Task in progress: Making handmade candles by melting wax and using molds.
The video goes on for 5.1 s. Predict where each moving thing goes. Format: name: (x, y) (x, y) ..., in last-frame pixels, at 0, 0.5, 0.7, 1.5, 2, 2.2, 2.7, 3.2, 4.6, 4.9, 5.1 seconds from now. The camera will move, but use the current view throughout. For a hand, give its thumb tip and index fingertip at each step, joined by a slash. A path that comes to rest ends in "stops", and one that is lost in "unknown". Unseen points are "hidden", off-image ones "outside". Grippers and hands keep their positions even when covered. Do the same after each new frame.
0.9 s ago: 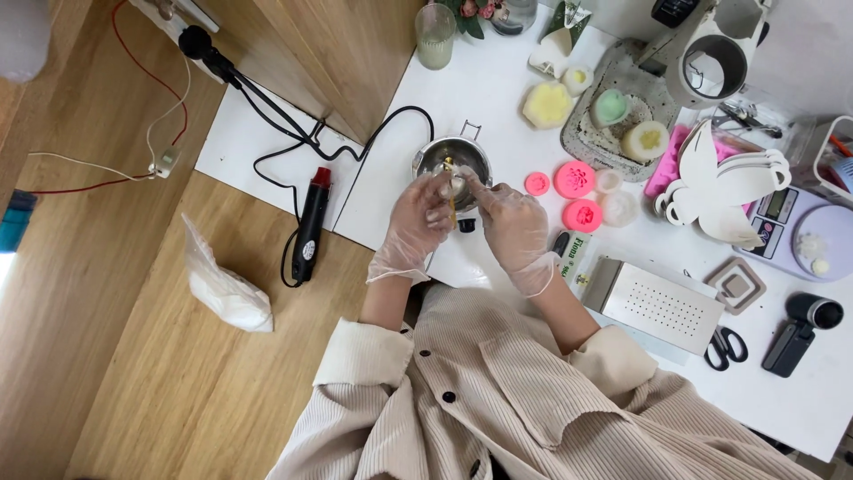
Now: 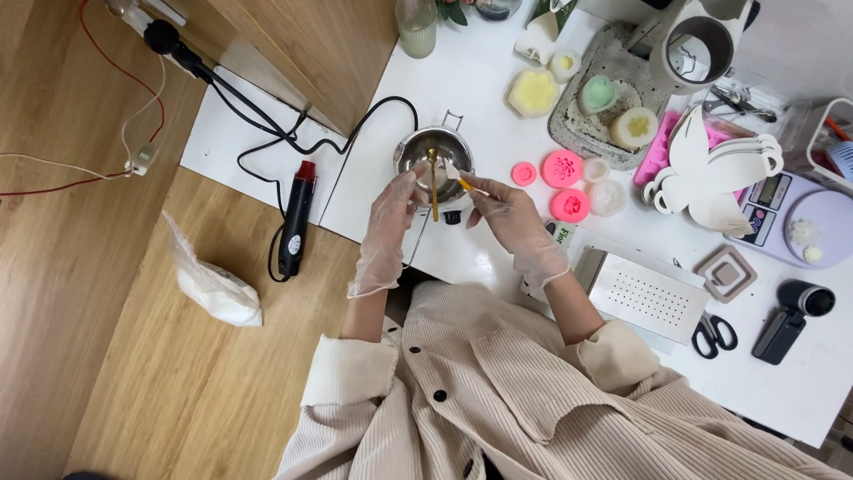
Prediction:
small yellow-handled spatula: (468, 185) (460, 189) (452, 192) (459, 209) (452, 190) (452, 198) (457, 189) (505, 217) (729, 115) stops
plastic bag of white wax: (211, 283) (211, 283) (211, 283) (211, 283) (211, 283) (211, 283) (211, 283) (211, 283) (198, 281) (201, 261) (222, 280)
steel melting pot with wire handle: (435, 163) (435, 163) (422, 158) (416, 149) (418, 152) (414, 150) (416, 148) (415, 151) (424, 164) stops
left hand: (410, 176)/(427, 170) (402, 218)/(396, 204) (401, 210)/(425, 229) (401, 202)/(421, 228) (400, 202)/(419, 229) (399, 201)/(416, 228) (400, 200)/(419, 229) (399, 205)/(422, 234) (188, 297)/(175, 324) (194, 282)/(195, 303) (152, 312)/(171, 318)
right hand: (473, 195)/(462, 178) (468, 204)/(465, 185) (461, 210)/(456, 187) (464, 228)/(458, 201) (457, 187)/(454, 208) (456, 196)/(458, 219) (459, 192)/(463, 207) (507, 227)/(515, 221) unknown

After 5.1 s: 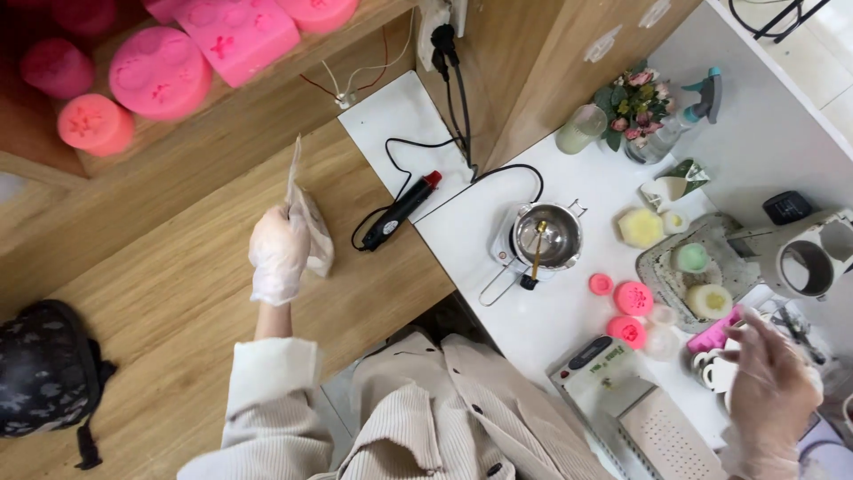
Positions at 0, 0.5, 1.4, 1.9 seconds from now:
plastic bag of white wax: (305, 220) (420, 254) (439, 237) (444, 236)
left hand: (298, 206)/(297, 219) (418, 232)/(423, 238) (431, 239)/(439, 247) (432, 243)/(439, 240)
right hand: (745, 335)/(745, 321) (447, 241)/(446, 220) (448, 229)/(444, 224) (442, 237)/(447, 224)

